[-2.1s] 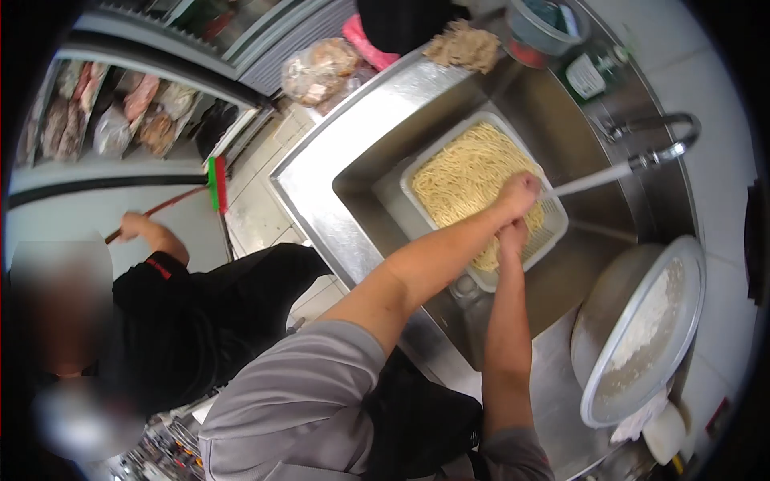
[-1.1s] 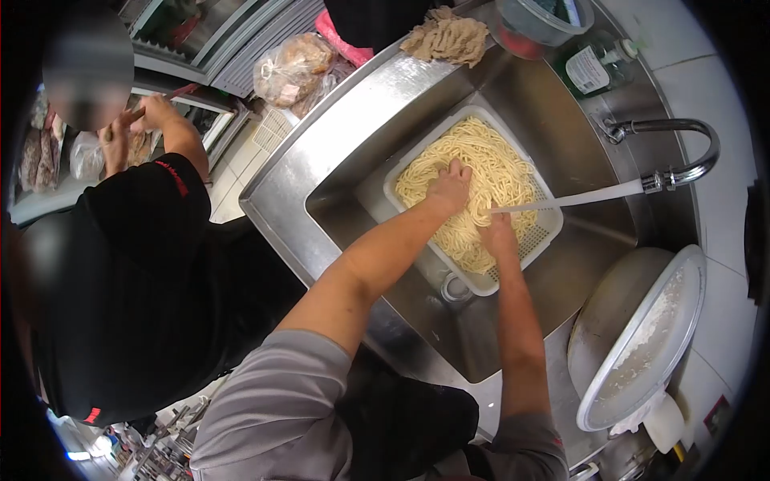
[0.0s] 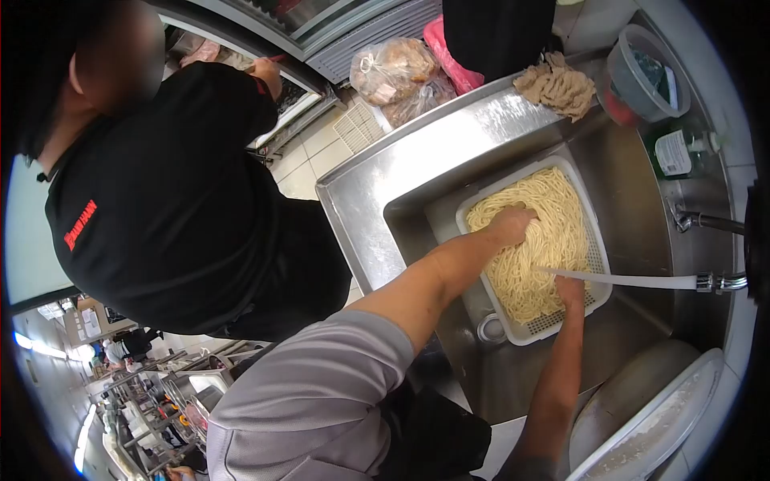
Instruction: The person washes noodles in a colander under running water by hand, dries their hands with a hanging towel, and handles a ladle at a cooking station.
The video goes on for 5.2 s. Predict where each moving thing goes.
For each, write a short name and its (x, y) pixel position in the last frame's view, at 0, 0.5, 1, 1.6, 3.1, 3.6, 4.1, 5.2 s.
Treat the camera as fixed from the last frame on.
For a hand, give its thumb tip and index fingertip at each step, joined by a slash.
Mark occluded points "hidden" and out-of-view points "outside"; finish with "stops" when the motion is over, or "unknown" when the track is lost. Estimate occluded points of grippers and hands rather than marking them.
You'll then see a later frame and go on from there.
left hand: (521, 237)/(533, 218) (524, 221)/(523, 199) (507, 265)/(541, 250) (526, 218)/(518, 181) (544, 231)/(539, 195) (562, 249)/(556, 229) (602, 250)/(604, 268) (630, 248)/(635, 258)
right hand: (559, 271)/(566, 263) (525, 275)/(542, 249) (573, 284)/(583, 275) (541, 286)/(558, 273) (525, 281)/(540, 263) (552, 282)/(555, 274) (614, 270)/(604, 265) (634, 256)/(628, 249)

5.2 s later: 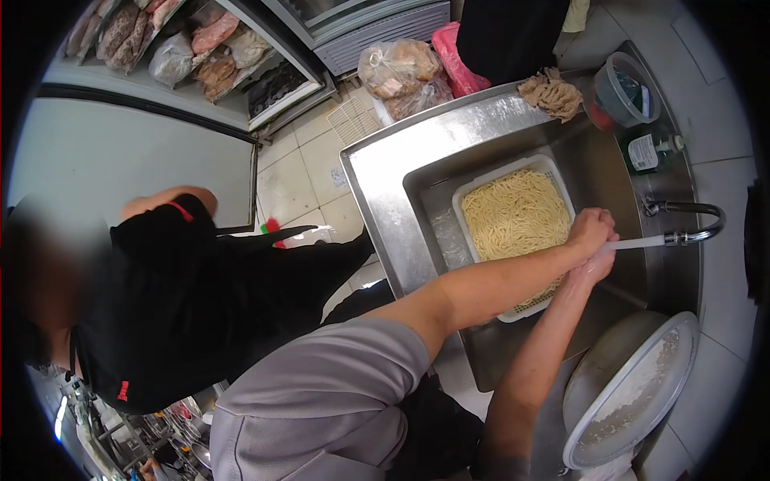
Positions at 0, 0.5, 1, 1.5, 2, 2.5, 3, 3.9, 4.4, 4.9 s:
left hand: (608, 220)/(612, 228) (527, 220)/(532, 226) (562, 232)/(565, 233) (577, 209)/(579, 214) (541, 229)/(539, 232) (559, 234)/(567, 245) (589, 224)/(593, 240) (561, 232)/(565, 242) (634, 218)/(639, 230) (542, 250)/(547, 258)
right hand: (610, 235)/(605, 228) (535, 237)/(532, 231) (572, 243)/(565, 240) (583, 208)/(572, 204) (554, 248)/(548, 243) (573, 259)/(567, 253) (598, 247)/(593, 235) (569, 252)/(562, 240) (643, 246)/(634, 233) (559, 262)/(553, 259)

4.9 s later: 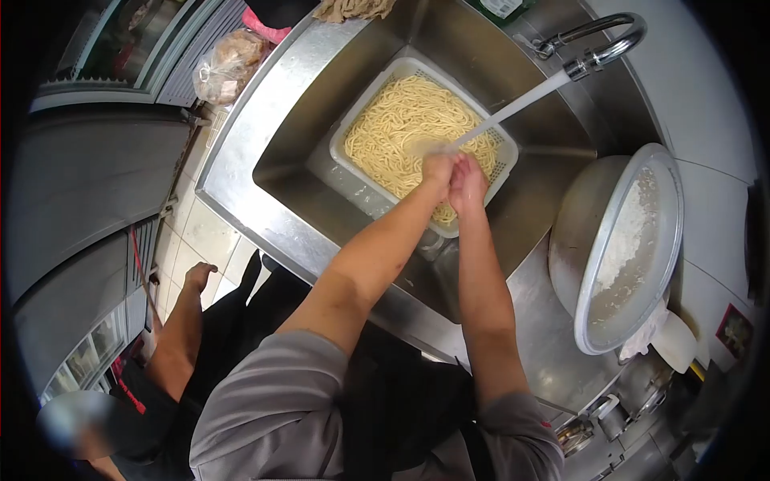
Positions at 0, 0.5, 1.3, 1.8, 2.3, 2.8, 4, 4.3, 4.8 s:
pile of yellow noodles: (415, 136) (415, 136) (415, 136) (426, 140) (424, 144) (424, 142) (429, 134) stops
left hand: (446, 152)/(455, 156) (487, 74)/(504, 83) (395, 115)/(384, 108) (390, 106)/(369, 118) (385, 130)/(354, 126) (395, 122)/(363, 136) (435, 118)/(444, 137) (440, 101)/(443, 111) (412, 122)/(410, 103)
right hand: (469, 154)/(461, 155) (516, 90)/(498, 83) (445, 126)/(445, 124) (464, 170)/(454, 174) (462, 186)/(469, 187) (450, 175)/(429, 173) (463, 139)/(438, 129) (460, 118)/(441, 110) (457, 130)/(456, 129)

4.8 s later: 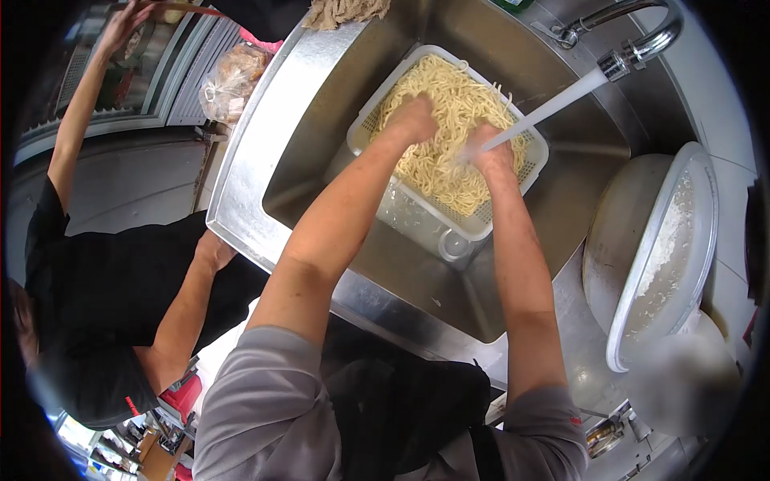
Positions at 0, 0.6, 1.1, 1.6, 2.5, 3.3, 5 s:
left hand: (430, 127)/(426, 106) (400, 178)/(408, 179) (408, 119)/(404, 114) (472, 120)/(485, 138) (509, 91)/(525, 95) (488, 366)/(472, 359) (465, 476)/(466, 474)
right hand: (479, 134)/(478, 133) (460, 138)/(458, 128) (458, 170)/(455, 165) (498, 136)/(481, 135) (546, 104)/(529, 107) (533, 440)/(539, 435) (411, 452)/(407, 447)

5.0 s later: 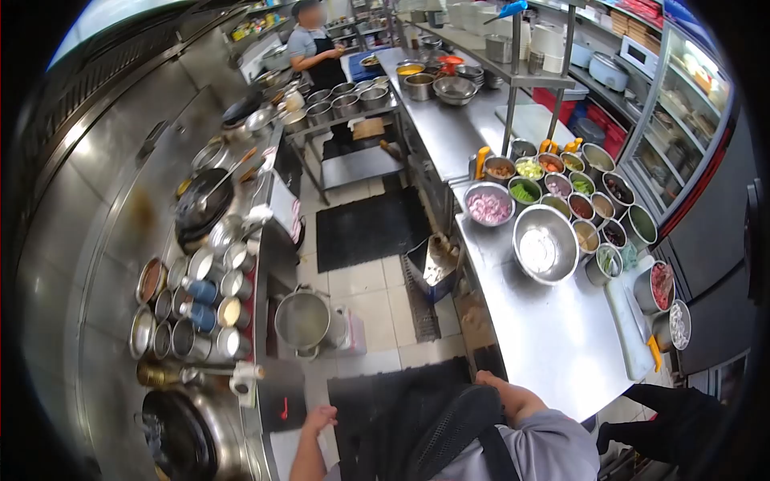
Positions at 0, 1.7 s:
left hand: (337, 413)/(335, 412) (311, 207)/(313, 207)
right hand: (471, 384)/(475, 380) (384, 141)/(383, 143)

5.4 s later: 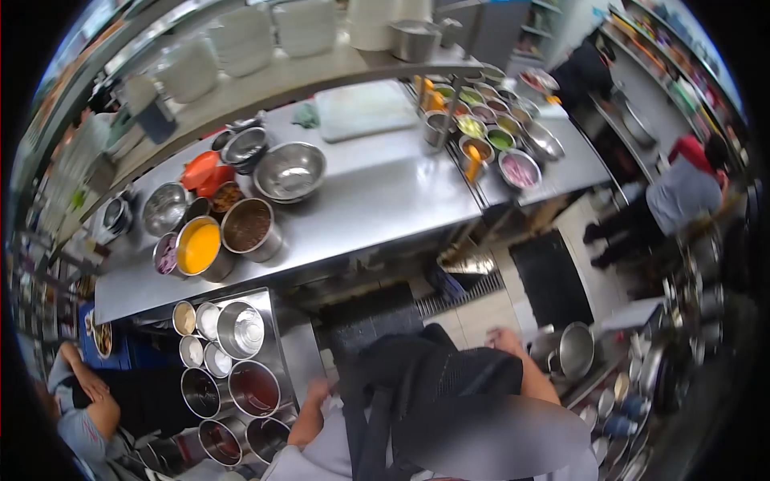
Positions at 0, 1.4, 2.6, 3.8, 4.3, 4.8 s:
white towel with red stripes: (634, 315) (634, 315) (634, 315) (464, 451) (465, 451) (464, 468)
left hand: (330, 381)/(329, 387) (449, 274)/(452, 277) (483, 444)/(486, 437) (461, 439)/(451, 440) (459, 438)/(446, 442) (455, 459)/(444, 457)
right hand: (492, 337)/(488, 337) (453, 416)/(451, 414) (456, 437)/(455, 439) (474, 453)/(478, 445) (467, 440)/(462, 430) (456, 467)/(456, 465)

